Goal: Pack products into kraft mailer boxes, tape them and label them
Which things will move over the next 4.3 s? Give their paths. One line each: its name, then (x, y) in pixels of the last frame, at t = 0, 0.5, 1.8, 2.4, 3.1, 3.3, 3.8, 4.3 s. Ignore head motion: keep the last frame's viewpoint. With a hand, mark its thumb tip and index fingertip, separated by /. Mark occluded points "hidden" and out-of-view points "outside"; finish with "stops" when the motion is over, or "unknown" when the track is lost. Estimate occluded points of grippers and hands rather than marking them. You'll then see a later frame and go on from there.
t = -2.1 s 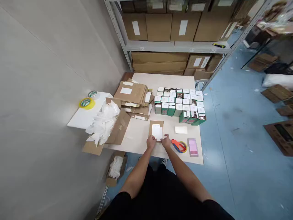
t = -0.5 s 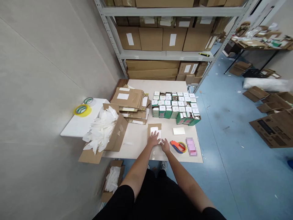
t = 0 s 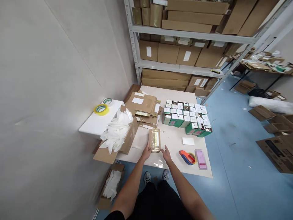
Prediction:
taped kraft box with white label: (155, 140) (153, 135) outside outside outside outside hidden hidden
left hand: (153, 148)/(149, 141) (153, 146)/(149, 139) outside outside outside (115, 187)/(111, 180) (154, 133)/(152, 128) (164, 134)/(164, 129)
right hand: (161, 148)/(163, 145) (160, 144)/(159, 138) outside outside outside/(104, 210) (134, 172)/(131, 161) (164, 131)/(164, 126) (181, 145)/(183, 139)

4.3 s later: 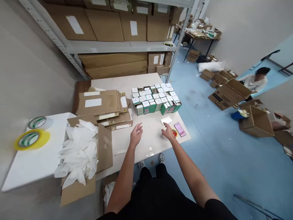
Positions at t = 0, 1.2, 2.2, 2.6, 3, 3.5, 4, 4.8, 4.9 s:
orange and blue tape dispenser: (174, 133) (168, 126) (155, 132) (139, 133) (109, 131) (47, 158) (40, 169) (36, 164) (36, 164)
left hand: (143, 129)/(141, 124) (175, 126)/(172, 123) (153, 128)/(154, 130) (126, 135)/(128, 127) (16, 180)/(16, 164) outside outside (127, 126)/(128, 120) (135, 124)/(136, 118)
right hand: (163, 130)/(163, 123) (177, 134)/(174, 131) (163, 140)/(161, 138) (142, 142)/(141, 139) (107, 143)/(110, 140) (45, 170)/(45, 165) (35, 177)/(34, 169) (143, 123)/(143, 117) (152, 120)/(153, 115)

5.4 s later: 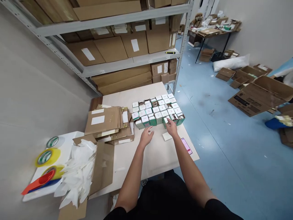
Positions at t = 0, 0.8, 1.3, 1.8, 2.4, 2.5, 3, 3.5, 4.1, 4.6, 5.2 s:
small green and white product carton: (166, 122) (163, 122) (147, 134) (131, 155) (136, 157) (136, 158) (135, 157) (136, 158) (135, 158) (133, 160) (130, 168)
light green tumbler: hidden hidden hidden hidden hidden hidden hidden (137, 156) (135, 156) (117, 156) (114, 157)
left hand: (153, 131)/(153, 126) (163, 129)/(163, 121) (146, 138)/(146, 133) (132, 160)/(132, 153) (137, 159)/(135, 153) (136, 157)/(134, 153) (134, 160)/(134, 150) (137, 163)/(136, 151) (138, 162)/(137, 151) (134, 167)/(131, 148) (117, 152)/(105, 135)
right hand: (166, 123)/(166, 119) (167, 126)/(164, 120) (152, 135)/(150, 132) (138, 156)/(136, 151) (142, 163)/(140, 154) (142, 162)/(139, 154) (139, 157)/(141, 153) (143, 154)/(143, 149) (134, 159)/(138, 154) (115, 146)/(124, 140) (116, 158)/(119, 140)

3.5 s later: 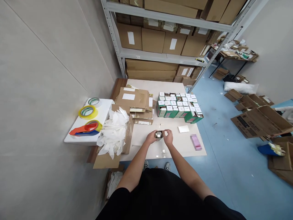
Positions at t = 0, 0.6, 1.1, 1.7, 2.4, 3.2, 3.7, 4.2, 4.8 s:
light green tumbler: (158, 134) (159, 134) (166, 120) (165, 120) (170, 116) (170, 115) (165, 116) (164, 119) (157, 128)
left hand: (158, 140)/(158, 131) (158, 140)/(158, 131) (158, 141)/(154, 127) (169, 116)/(160, 102) (175, 111)/(160, 97) (174, 108)/(160, 96) (170, 110)/(156, 98) (169, 115)/(161, 104) (160, 127)/(153, 118)
right hand: (164, 134)/(164, 131) (158, 135)/(161, 133) (169, 112)/(174, 110) (171, 119)/(168, 110) (170, 125)/(175, 108) (169, 126)/(174, 108) (166, 128)/(172, 109) (162, 130)/(168, 114) (162, 134)/(163, 133)

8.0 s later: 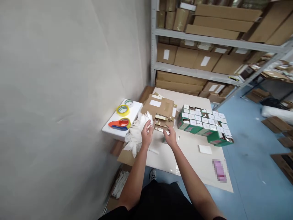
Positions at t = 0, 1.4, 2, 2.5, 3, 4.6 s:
orange and blue tape dispenser: (120, 124) (168, 126) (204, 160) (217, 170) stops
foldable kraft mailer box: (159, 105) (159, 105) (159, 105) (159, 105) (159, 105) (166, 97)
left hand: (151, 125)/(150, 120) (143, 129)/(141, 126) (184, 138)/(183, 135) (207, 141)/(205, 138) (192, 134)/(189, 130) (154, 92)/(153, 93)
right hand: (164, 130)/(164, 124) (170, 132)/(170, 131) (205, 166)/(203, 162) (216, 155)/(216, 151) (202, 133)/(200, 127) (177, 106)/(179, 104)

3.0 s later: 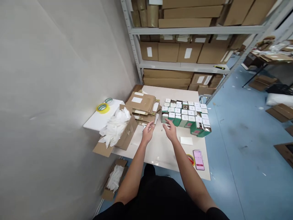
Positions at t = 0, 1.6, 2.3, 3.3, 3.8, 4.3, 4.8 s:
foldable kraft mailer box: (141, 101) (143, 93) (164, 104) (160, 143) stops
left hand: (155, 125)/(154, 122) (130, 90)/(131, 91) (144, 107)/(145, 99) (146, 140)/(144, 136) (151, 143)/(149, 135) (151, 145)/(152, 140) (150, 146)/(152, 141)
right hand: (164, 124)/(165, 119) (154, 101)/(157, 99) (185, 113)/(187, 107) (175, 142)/(175, 139) (173, 140)/(173, 136) (173, 143)/(173, 144) (164, 154)/(166, 148)

